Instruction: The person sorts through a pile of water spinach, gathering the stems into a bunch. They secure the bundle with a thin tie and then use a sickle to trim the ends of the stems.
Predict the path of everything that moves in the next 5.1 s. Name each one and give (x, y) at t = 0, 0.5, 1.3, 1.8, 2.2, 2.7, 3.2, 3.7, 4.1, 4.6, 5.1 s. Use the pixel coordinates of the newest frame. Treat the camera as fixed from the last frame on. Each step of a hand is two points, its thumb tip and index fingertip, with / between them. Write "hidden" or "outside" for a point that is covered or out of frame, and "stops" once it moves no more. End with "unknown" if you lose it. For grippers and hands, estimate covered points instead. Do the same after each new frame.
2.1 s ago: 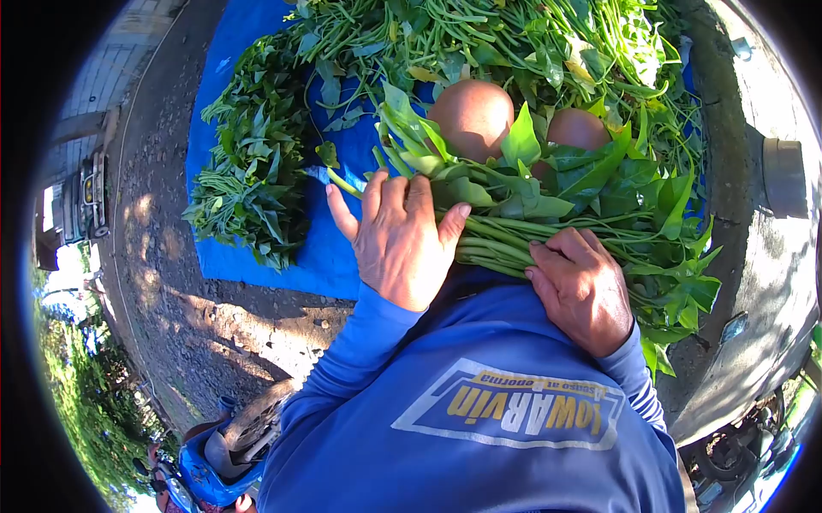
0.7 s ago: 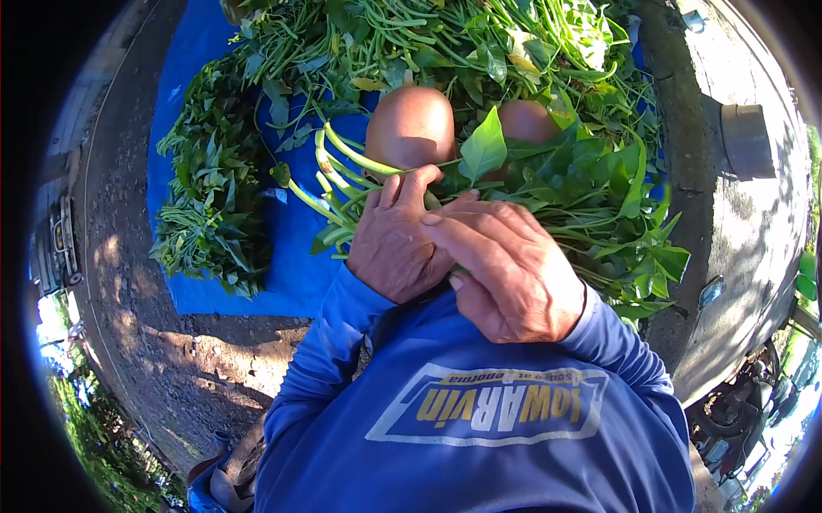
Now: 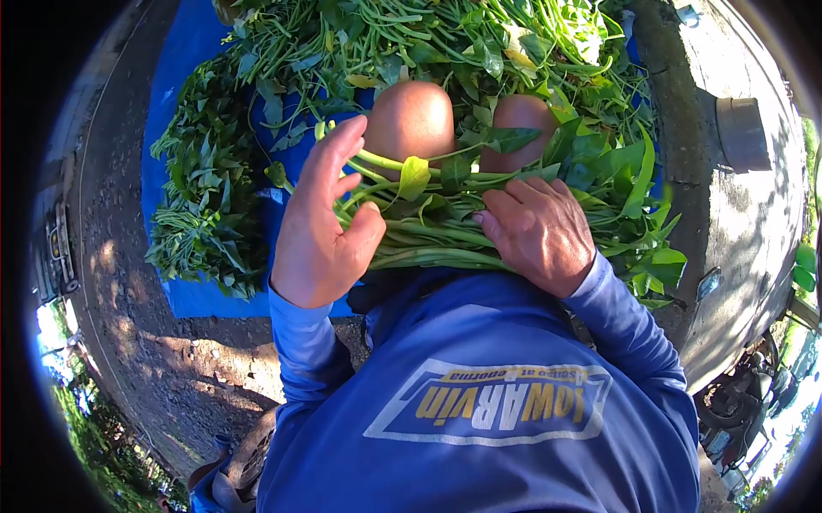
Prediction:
bunch of water spinach: (475, 218) (469, 225) (467, 230) (485, 231) (489, 230) (524, 254) (521, 256) (519, 256) (520, 252) (521, 251) (529, 214)
left hand: (374, 209)/(361, 125) (428, 215)/(431, 196) (413, 161)/(433, 143) (463, 210)/(455, 206) (470, 208)/(455, 198) (533, 233)/(512, 232) (532, 233)/(497, 228) (534, 244)/(521, 225) (536, 238)/(537, 217) (531, 232)/(539, 234) (541, 197)/(534, 189)
right hand: (491, 221)/(503, 210) (490, 213)/(490, 190) (492, 218)/(503, 209) (499, 208)/(501, 172) (499, 229)/(501, 223) (509, 228)/(513, 216) (541, 310)/(545, 265) (538, 303)/(539, 269) (539, 303)/(544, 258) (537, 291)/(535, 265) (538, 256)/(531, 226)

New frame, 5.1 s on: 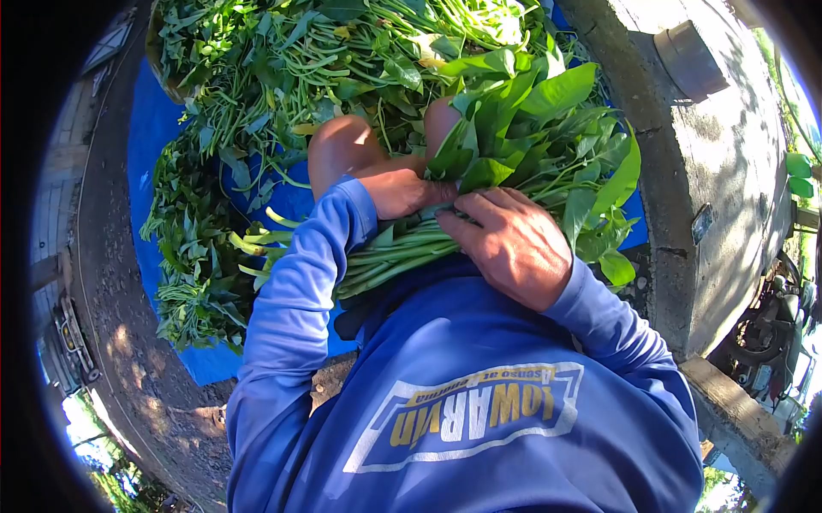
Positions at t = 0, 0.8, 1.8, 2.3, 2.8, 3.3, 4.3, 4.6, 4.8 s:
bunch of water spinach: (456, 208) (444, 225) (441, 236) (432, 233) (479, 215) (501, 220) (507, 233) (497, 233) (451, 240)
left hand: (463, 189)/(465, 182) (450, 186)/(429, 165) (386, 185)/(385, 119) (367, 227)/(377, 193) (378, 251)/(385, 179) (399, 234)/(426, 169) (451, 288)/(441, 225) (439, 285)/(441, 231) (360, 295)/(342, 250)
right hand: (471, 245)/(456, 219) (469, 271)/(453, 254) (461, 225)/(429, 172) (454, 234)/(426, 168) (425, 223)/(429, 201) (456, 216)/(461, 195) (641, 208)/(645, 164) (349, 226)/(371, 206) (374, 303)/(368, 235)

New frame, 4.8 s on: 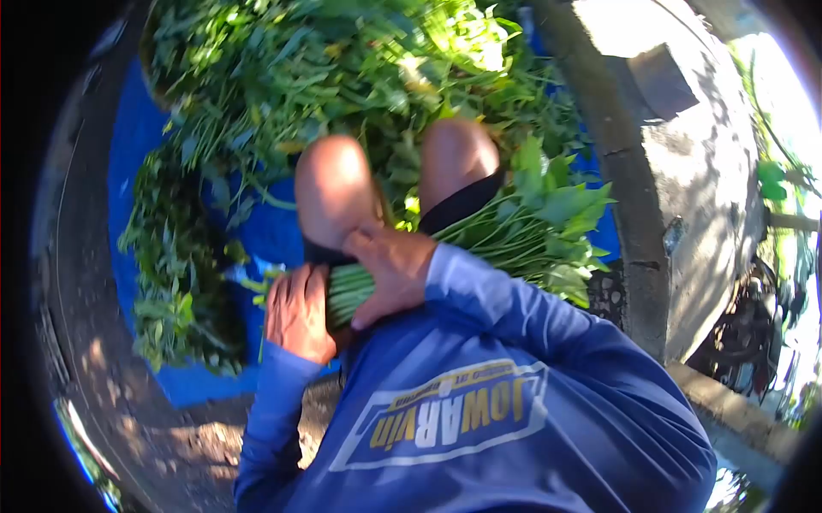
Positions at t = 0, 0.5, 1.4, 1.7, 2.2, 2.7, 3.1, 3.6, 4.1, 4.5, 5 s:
bunch of water spinach: (437, 256) (407, 266) (362, 230) (49, 279) (435, 290) (393, 296) (387, 276) (380, 279) (384, 282) (387, 282) (391, 294)
left hand: (347, 311)/(330, 265) (303, 287)/(316, 252) (327, 225)/(317, 123) unknown
right hand: (362, 318)/(355, 252) (373, 298)/(348, 239) (335, 227)/(319, 118) unknown

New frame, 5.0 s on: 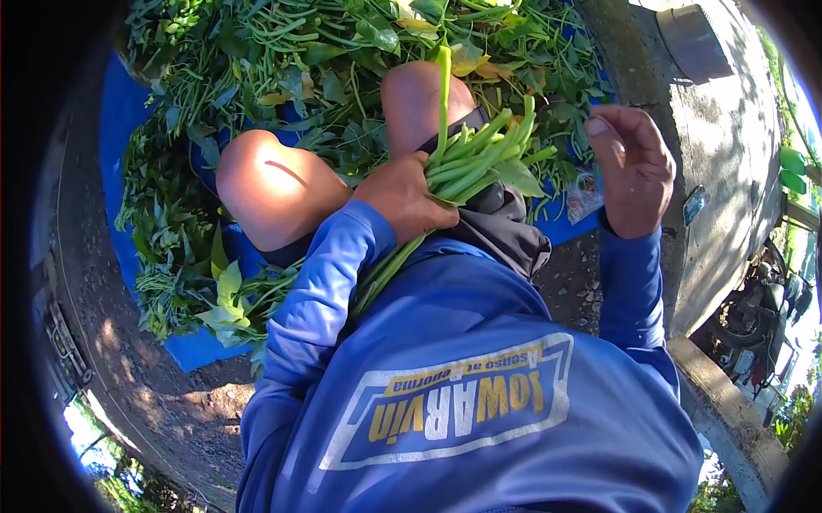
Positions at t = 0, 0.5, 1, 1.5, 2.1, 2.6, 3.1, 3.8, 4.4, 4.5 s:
bunch of water spinach: (379, 263) (387, 240) (378, 236) (419, 223) (396, 212) (391, 227) (283, 267) (276, 314) (476, 183) (472, 174)
sickle with red-tipped handle: hidden hidden hidden hidden hidden hidden hidden (520, 191) (614, 172) (630, 161)
thin dark tie: hidden hidden hidden hidden hidden hidden (313, 50) (482, 86) (542, 112) (539, 99)
left hand: (455, 218)/(440, 186) (419, 199)/(454, 193) (439, 186)/(437, 160) (483, 202)/(476, 188) (459, 166)/(461, 148) (476, 187)/(468, 106) (344, 157)/(337, 106) (282, 283)/(275, 207) (534, 159)/(520, 141) (533, 151)/(518, 122)
right hand: (582, 135)/(587, 116) (428, 108)/(421, 19) (437, 67)/(415, 38) (549, 148)/(531, 112) (530, 154)/(525, 125) (431, 38)/outside (483, 47)/outside (511, 206)/(515, 205) (610, 199)/(607, 181) (628, 189)/(632, 169)

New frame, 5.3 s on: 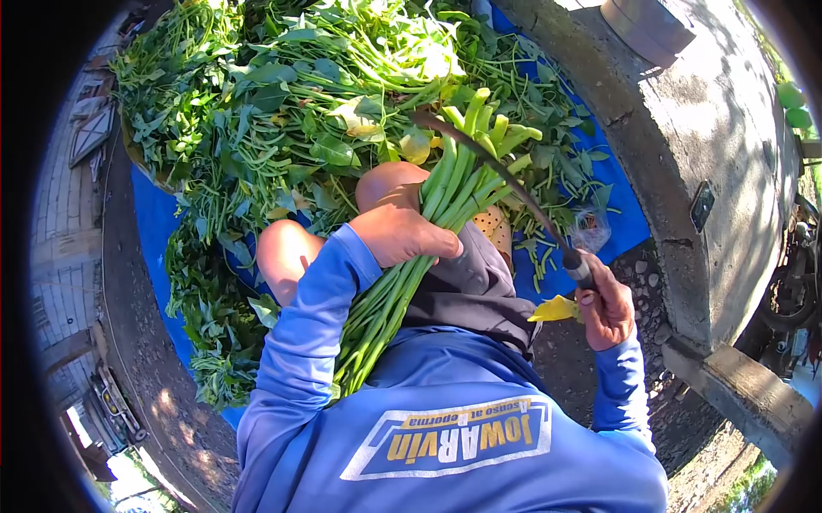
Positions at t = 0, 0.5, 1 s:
bunch of water spinach: (396, 282) (395, 282) (358, 275)
sickle with red-tipped handle: (563, 248) (558, 244) (549, 232)
left hand: (463, 247)/(454, 245) (457, 253)/(469, 215) (413, 241)/(415, 214)
right hand: (581, 292)/(582, 252) (579, 285)/(576, 251) (561, 257)/(560, 228)

